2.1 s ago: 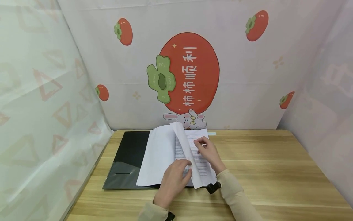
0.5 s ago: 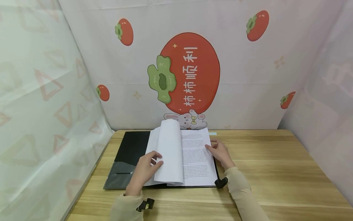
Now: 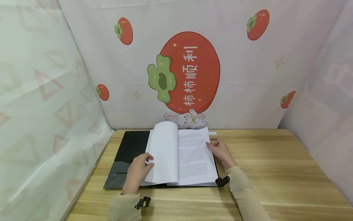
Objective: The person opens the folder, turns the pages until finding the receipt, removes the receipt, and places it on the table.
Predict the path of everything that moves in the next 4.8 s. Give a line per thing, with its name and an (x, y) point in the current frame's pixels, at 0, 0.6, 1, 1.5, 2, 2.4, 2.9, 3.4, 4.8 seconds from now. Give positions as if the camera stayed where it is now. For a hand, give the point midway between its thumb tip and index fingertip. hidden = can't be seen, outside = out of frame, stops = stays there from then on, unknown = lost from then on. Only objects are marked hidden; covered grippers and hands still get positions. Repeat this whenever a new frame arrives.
left hand: (152, 164) (147, 166) (144, 167) (143, 167) (143, 168) (143, 168) (147, 166) (149, 165) (204, 160)
right hand: (209, 142) (210, 141) (211, 142) (211, 143) (211, 143) (211, 142) (211, 142) (210, 143) (198, 137)

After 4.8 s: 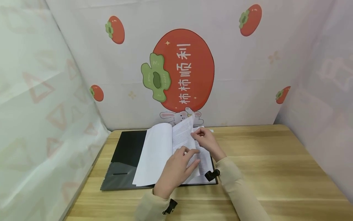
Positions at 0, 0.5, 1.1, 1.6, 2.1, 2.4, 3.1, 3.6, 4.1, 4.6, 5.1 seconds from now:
left hand: (199, 158) (197, 159) (194, 162) (186, 161) (177, 161) (167, 162) (150, 163) (145, 166) (142, 169) (140, 172) (140, 173)
right hand: (193, 136) (185, 136) (183, 136) (189, 134) (201, 137) (206, 138) (208, 141) stops

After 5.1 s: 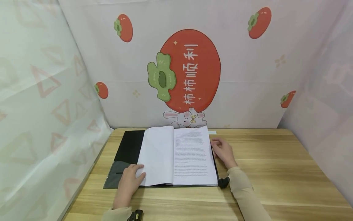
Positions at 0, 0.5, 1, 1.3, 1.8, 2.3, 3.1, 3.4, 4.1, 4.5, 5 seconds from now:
left hand: (143, 172) (143, 173) (143, 173) (143, 173) (145, 172) (156, 165) (192, 154) (191, 155) (188, 159) (187, 159) (180, 157)
right hand: (212, 142) (211, 140) (209, 141) (208, 140) (206, 137) (200, 131) (186, 130) (181, 130) (177, 131) (178, 131) (187, 129)

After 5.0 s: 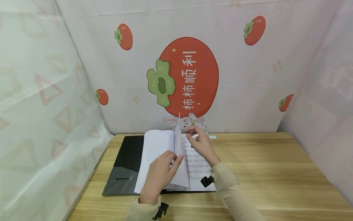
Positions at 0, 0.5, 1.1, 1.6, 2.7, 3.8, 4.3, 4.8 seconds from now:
left hand: (181, 162) (168, 158) (155, 162) (147, 167) (147, 178) (149, 176) (150, 175) (154, 165)
right hand: (186, 134) (198, 137) (203, 140) (205, 141) (207, 150) (207, 148) (209, 145) (209, 145)

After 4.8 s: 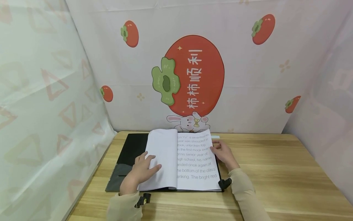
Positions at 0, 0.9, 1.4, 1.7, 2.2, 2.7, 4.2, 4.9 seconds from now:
left hand: (157, 163) (176, 164) (188, 165) (197, 167) (202, 171) (198, 172) (175, 162) (163, 162)
right hand: (212, 145) (205, 142) (199, 142) (196, 142) (192, 142) (190, 144) (198, 141) (206, 147)

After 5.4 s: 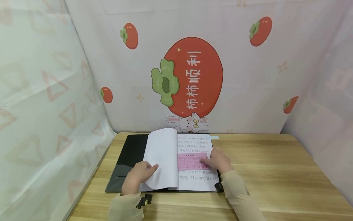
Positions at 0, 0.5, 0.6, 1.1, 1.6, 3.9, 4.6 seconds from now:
pink paper receipt: (194, 161) (192, 162) (192, 163) (192, 164) (196, 155) (238, 165) (241, 166)
left hand: (154, 169) (150, 173) (150, 174) (152, 173) (153, 174) (134, 168) (114, 165)
right hand: (206, 161) (206, 161) (205, 160) (204, 159) (211, 156) (248, 166) (205, 190)

